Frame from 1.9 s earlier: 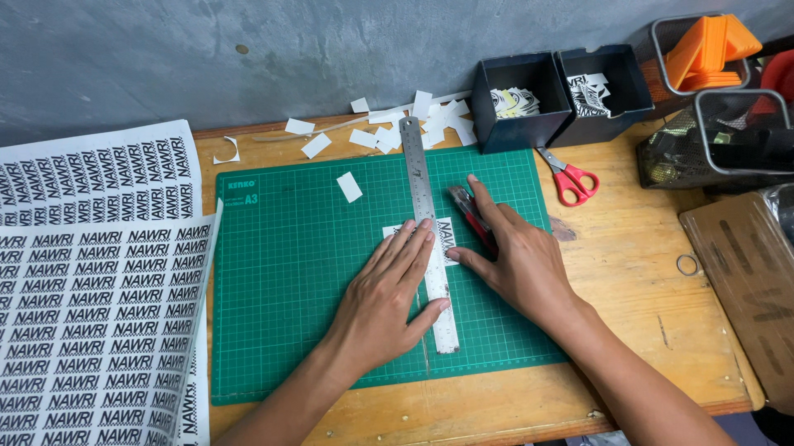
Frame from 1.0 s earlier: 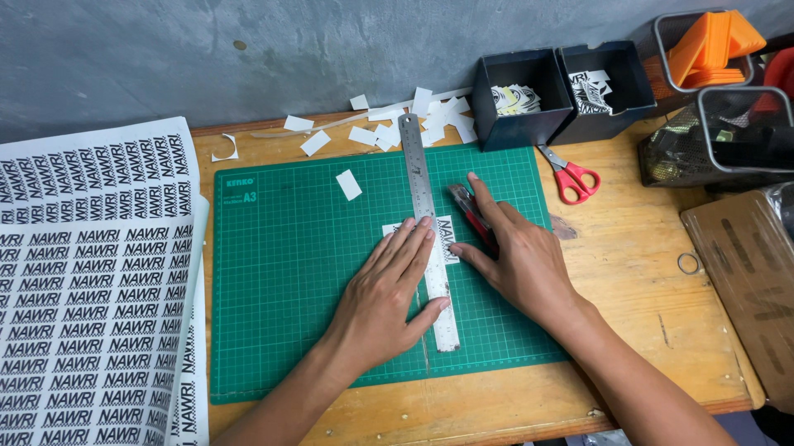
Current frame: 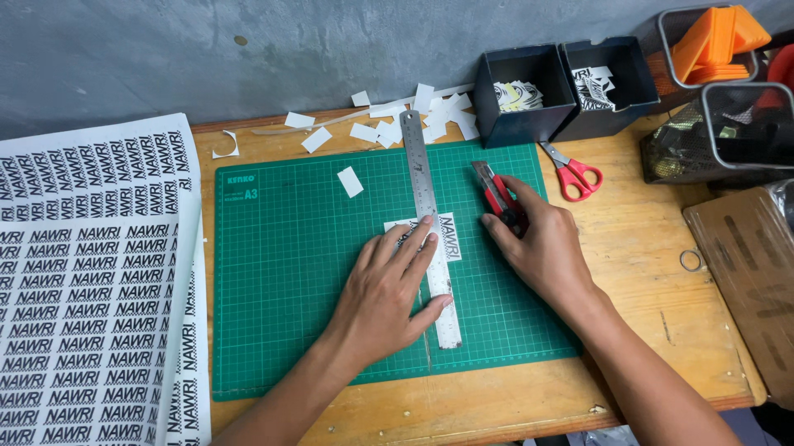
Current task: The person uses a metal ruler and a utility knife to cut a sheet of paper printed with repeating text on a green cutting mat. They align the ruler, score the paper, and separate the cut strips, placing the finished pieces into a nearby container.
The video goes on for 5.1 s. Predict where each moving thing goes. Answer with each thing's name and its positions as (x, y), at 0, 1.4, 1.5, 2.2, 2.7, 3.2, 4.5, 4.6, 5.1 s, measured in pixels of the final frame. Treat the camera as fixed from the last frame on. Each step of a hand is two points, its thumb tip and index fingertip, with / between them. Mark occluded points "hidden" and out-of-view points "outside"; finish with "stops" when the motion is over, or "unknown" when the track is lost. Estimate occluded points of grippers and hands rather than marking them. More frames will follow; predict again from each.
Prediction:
red utility knife: (498, 195) (459, 253) (460, 264) (482, 302) (476, 285) (478, 276) (496, 265) (514, 251) (591, 165)
white NAWRI label: (450, 237) (450, 237) (450, 237) (450, 237) (450, 237) (450, 237) (479, 196) (500, 181) (604, 87)
left hand: (451, 295)/(436, 238) (447, 304)/(434, 240) (448, 299)/(437, 236) (451, 303)/(435, 237) (452, 302)/(438, 236) (452, 301)/(442, 236) (464, 296)/(472, 218) (470, 288)/(489, 204) (560, 198)/(588, 116)
right hand: (487, 218)/(499, 181) (468, 282)/(461, 232) (474, 299)/(459, 240) (485, 329)/(483, 276) (480, 312)/(477, 246) (478, 299)/(475, 233) (493, 270)/(478, 221) (510, 260)/(498, 207) (589, 170)/(593, 117)

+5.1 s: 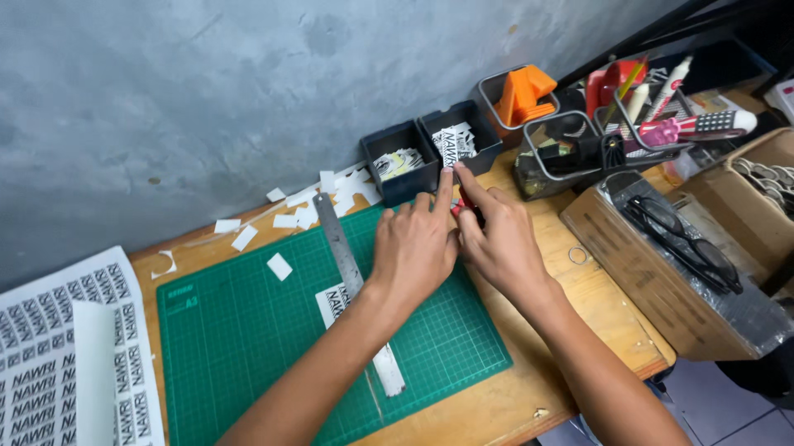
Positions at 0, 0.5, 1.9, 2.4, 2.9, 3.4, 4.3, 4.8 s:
red utility knife: (465, 206) (471, 191) (387, 283) (389, 273) (390, 273) (397, 268) stops
white NAWRI label: hidden hidden (358, 300) (359, 300) (375, 295) (384, 294) stops
left hand: (454, 237)/(448, 170) (455, 222)/(453, 152) (375, 365)/(348, 304) (384, 357)/(355, 301) (398, 348)/(361, 294) (400, 354)/(365, 299) (393, 365)/(364, 294) (393, 363)/(365, 294)
right hand: (464, 210)/(453, 169) (467, 201)/(459, 156) (384, 315)/(374, 249) (380, 302)/(382, 239) (380, 305)/(383, 238) (388, 300)/(392, 235) (398, 289)/(398, 235) (398, 290)/(396, 236)

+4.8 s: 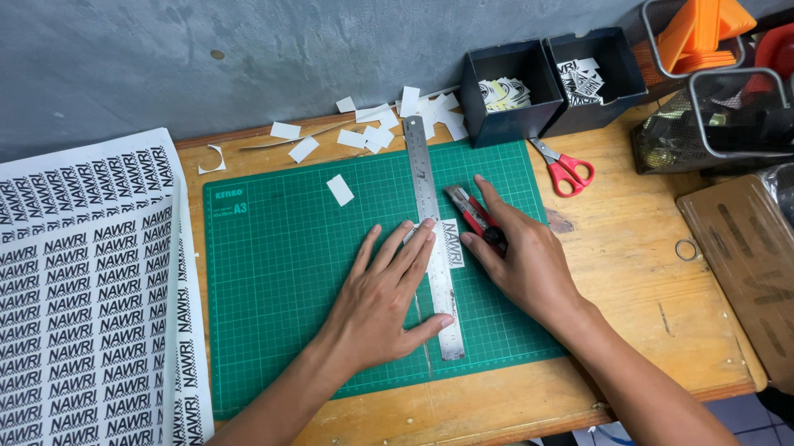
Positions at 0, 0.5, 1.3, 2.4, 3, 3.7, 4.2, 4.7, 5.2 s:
red utility knife: (475, 217) (475, 216) (475, 216) (488, 208) (462, 244) (457, 256) (464, 294) (482, 299) (486, 287)
right hand: (468, 241)/(479, 180) (473, 240)/(481, 181) (474, 240)/(480, 182) (490, 243)/(485, 187) (471, 276)/(466, 226) (467, 296)/(460, 238) (477, 338)/(470, 271) (485, 331)/(491, 260) (490, 310)/(481, 258)

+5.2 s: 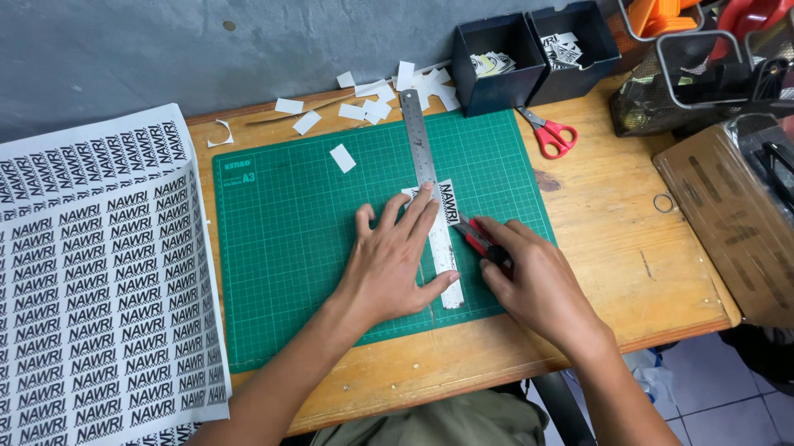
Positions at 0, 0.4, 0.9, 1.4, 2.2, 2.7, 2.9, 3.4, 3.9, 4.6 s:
red utility knife: (481, 244) (476, 232) (482, 210) (464, 213) (455, 241) (473, 269) (481, 255) (495, 227) (548, 138) (563, 119)
white NAWRI label: (449, 202) (449, 202) (449, 202) (449, 202) (449, 202) (449, 202) (449, 202) (485, 164) (558, 66) (580, 44)
left hand: (456, 276)/(436, 205) (455, 277)/(438, 206) (456, 278)/(436, 208) (456, 279)/(437, 207) (449, 278)/(435, 207) (455, 276)/(442, 205) (454, 275)/(451, 212) (469, 264)/(469, 183) (514, 175)/(533, 83) (518, 152)/(538, 72)
right hand: (486, 265)/(475, 218) (472, 262)/(452, 216) (482, 239)/(484, 182) (468, 237)/(465, 189) (470, 274)/(459, 213) (477, 295)/(475, 242) (481, 279)/(478, 220) (495, 237)/(472, 193) (544, 142)/(532, 94) (566, 139)/(578, 80)

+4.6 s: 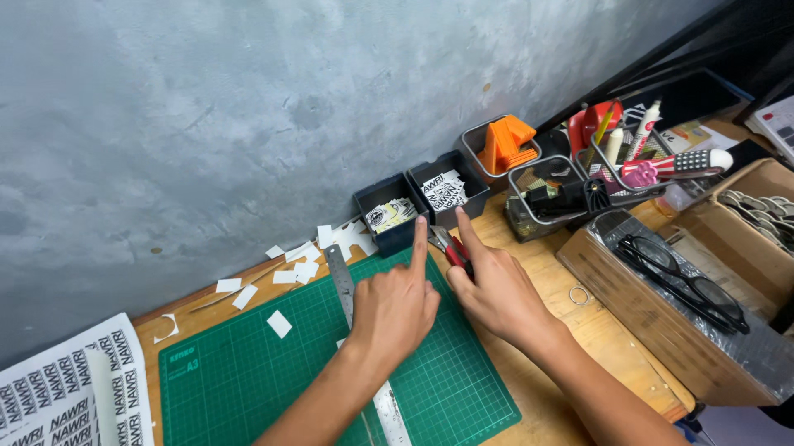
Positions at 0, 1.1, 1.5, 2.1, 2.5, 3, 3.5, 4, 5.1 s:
red utility knife: (454, 251) (376, 329) stops
metal ruler: (366, 351) (355, 356) (346, 358) stops
NAWRI printed paper strip: (342, 346) (361, 354) (366, 352) stops
left hand: (424, 289)/(420, 220) (369, 396)/(350, 341) (366, 399)/(344, 342) (374, 408)/(344, 337) stops
right hand: (458, 271)/(458, 215) (382, 353)/(375, 303) (377, 357)/(376, 298) (378, 356)/(374, 298) (378, 356)/(374, 299) (379, 356)/(373, 299) (379, 353)/(372, 300) stops

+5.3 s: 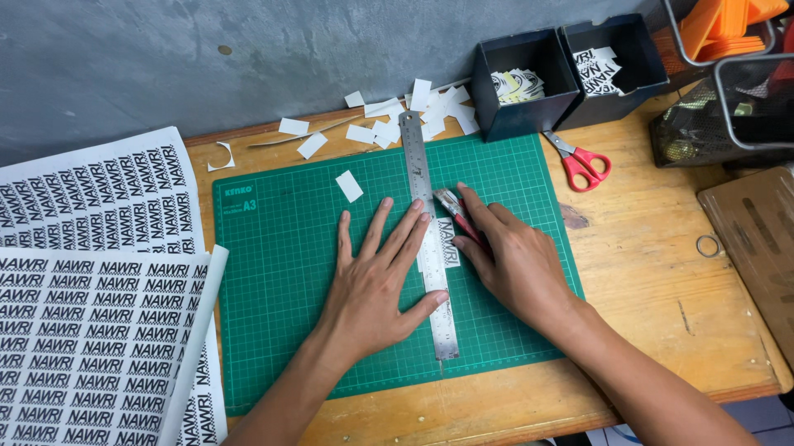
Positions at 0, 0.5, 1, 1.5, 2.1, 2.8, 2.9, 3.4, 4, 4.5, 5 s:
red utility knife: (462, 221) (462, 220) (483, 198) (481, 207) (453, 241) (459, 290) (462, 296) (472, 297) (456, 243) (454, 285) (489, 304)
left hand: (446, 295)/(429, 218) (448, 297)/(433, 234) (451, 302)/(435, 238) (452, 302)/(435, 238) (446, 302)/(432, 237) (447, 296)/(438, 234) (449, 297)/(437, 236) (450, 297)/(436, 235) (444, 301)/(433, 238) (446, 294)/(435, 233) (447, 295)/(443, 237)
right hand: (460, 241)/(461, 190) (460, 241)/(461, 190) (477, 230)/(482, 170) (483, 236)/(483, 192) (464, 271)/(461, 220) (477, 331)/(465, 265) (478, 339)/(466, 272) (485, 325)/(474, 293) (460, 276)/(461, 216) (465, 330)/(459, 258) (494, 333)/(493, 280)

